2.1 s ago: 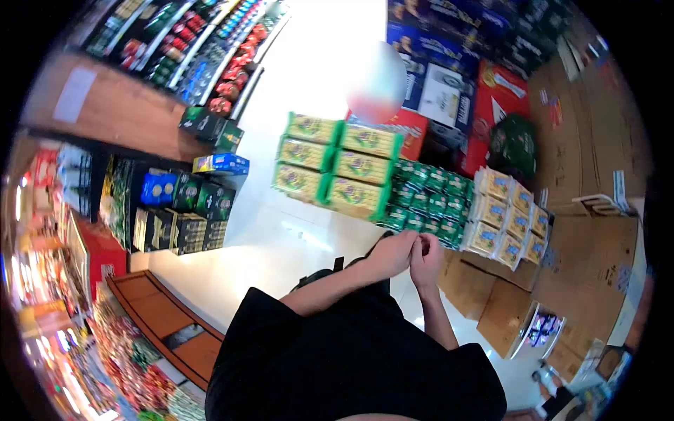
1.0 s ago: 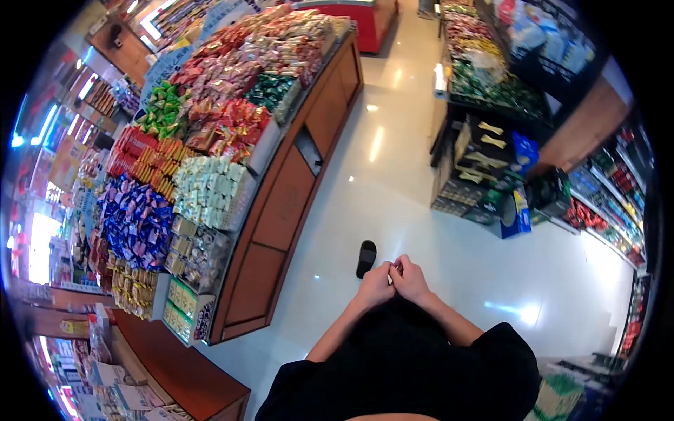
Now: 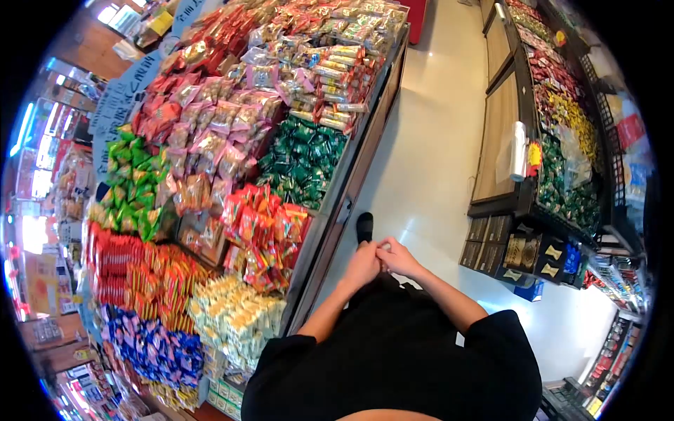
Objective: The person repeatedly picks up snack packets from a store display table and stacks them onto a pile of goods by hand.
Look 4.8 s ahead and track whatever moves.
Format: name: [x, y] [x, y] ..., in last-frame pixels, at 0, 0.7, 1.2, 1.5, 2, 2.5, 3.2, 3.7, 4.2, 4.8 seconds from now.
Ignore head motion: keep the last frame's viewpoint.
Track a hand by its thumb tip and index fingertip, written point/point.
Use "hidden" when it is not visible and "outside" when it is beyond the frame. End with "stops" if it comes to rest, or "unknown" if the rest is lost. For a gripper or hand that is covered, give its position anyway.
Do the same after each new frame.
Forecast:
small dark green snack packet: hidden [320, 146] [408, 212] [463, 339] outside outside outside outside outside outside
left hand: [378, 253]/[377, 246] [314, 154]/[324, 152] [411, 204]/[401, 203] [467, 340]/[470, 333] outside outside outside outside outside outside
right hand: [376, 249]/[379, 244] [321, 155]/[322, 145] [414, 214]/[414, 209] [460, 344]/[456, 341] outside outside outside outside outside outside

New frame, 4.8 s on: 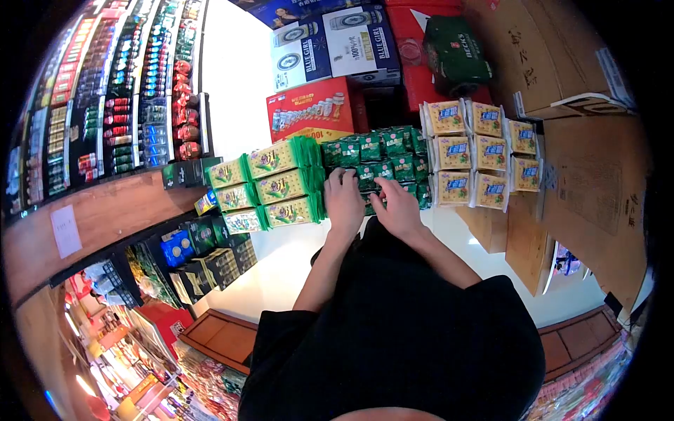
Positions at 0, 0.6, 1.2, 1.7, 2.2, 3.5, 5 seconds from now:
small dark green snack packet: hidden hidden hidden hidden hidden [225, 377] [255, 366]
left hand: [357, 184]/[352, 172] [358, 189]/[347, 163] outside outside [208, 395]/[206, 395] [224, 376]/[226, 376] [253, 367]/[259, 365]
right hand: [375, 197]/[378, 181] [369, 210]/[370, 197] [276, 307]/[272, 303] [250, 359]/[247, 357] [231, 362]/[230, 360] [222, 381]/[221, 378] [255, 368]/[256, 367]

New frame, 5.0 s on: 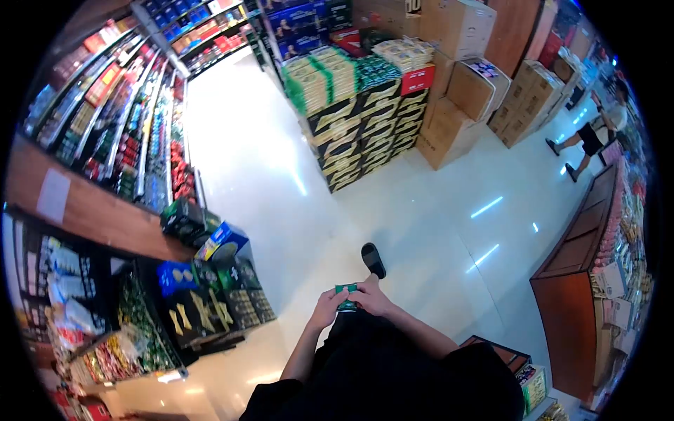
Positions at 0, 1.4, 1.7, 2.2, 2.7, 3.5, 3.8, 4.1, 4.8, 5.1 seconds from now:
small dark green snack packet: [347, 296] [357, 53] [343, 58] [342, 65] hidden hidden hidden hidden hidden hidden
left hand: [344, 290]/[352, 292] [358, 53]/[363, 56] [350, 60]/[355, 63] [363, 55]/[367, 58] [363, 122]/[367, 127] [348, 374]/[348, 373] outside outside outside outside
right hand: [349, 294]/[349, 299] [359, 53]/[359, 56] [344, 58]/[343, 59] [341, 65]/[338, 65] [348, 61]/[350, 61] [323, 351]/[324, 351] [294, 419]/[294, 419] outside outside outside

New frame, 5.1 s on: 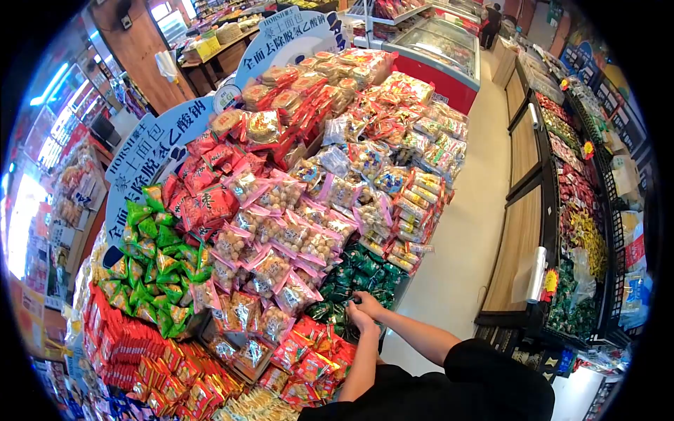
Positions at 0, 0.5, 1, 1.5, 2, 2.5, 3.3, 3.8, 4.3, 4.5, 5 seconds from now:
small dark green snack packet: [354, 301] [405, 325] outside outside hidden hidden hidden hidden hidden hidden hidden
left hand: [348, 303]/[354, 301] [397, 315]/[407, 319] outside outside unknown
right hand: [348, 304]/[349, 298] [409, 333]/[407, 328] outside outside unknown

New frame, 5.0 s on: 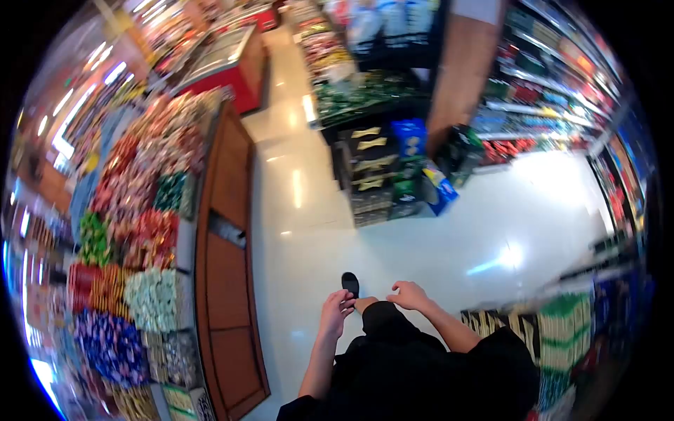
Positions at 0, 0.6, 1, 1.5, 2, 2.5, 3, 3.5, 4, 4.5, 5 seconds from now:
small dark green snack packet: hidden hidden hidden [188, 195] [183, 169] [273, 182] [356, 272] [465, 357] [516, 394] [548, 384] [553, 373]
left hand: [341, 292]/[346, 292] [224, 232]/[230, 233] [185, 213]/[187, 214] [188, 191]/[186, 197] [186, 169]/[182, 169] [268, 179]/[270, 181] [362, 269]/[352, 272] [471, 359]/[463, 359] [521, 390]/[513, 388] [546, 387]/[544, 380] [547, 380]/[546, 371]
right hand: [389, 298]/[396, 289] [243, 213]/[247, 207] [196, 197]/[199, 192] [179, 185]/[182, 180] [183, 168]/[189, 164] [276, 180]/[275, 185] [359, 278]/[353, 278] [462, 365]/[456, 363] [516, 397]/[513, 400] [549, 386]/[545, 388] [551, 374]/[549, 378]

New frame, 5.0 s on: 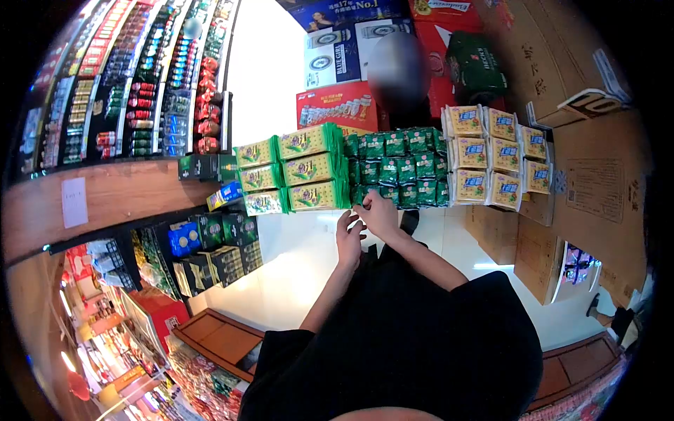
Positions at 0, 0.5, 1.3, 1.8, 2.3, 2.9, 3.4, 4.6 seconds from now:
small dark green snack packet: hidden hidden hidden hidden hidden [224, 392] [217, 391] [240, 369]
left hand: [359, 221]/[350, 211] [301, 251]/[302, 245] [246, 360]/[248, 357] [229, 373]/[231, 371] [226, 391]/[229, 389] [221, 394]/[228, 393] [214, 394]/[217, 394] [236, 365]/[239, 364]
right hand: [356, 208]/[368, 205] [359, 222]/[367, 210] [254, 333]/[254, 327] [229, 355]/[228, 350] [212, 380]/[213, 377] [224, 392]/[225, 391] [219, 391]/[219, 389] [237, 372]/[242, 370]

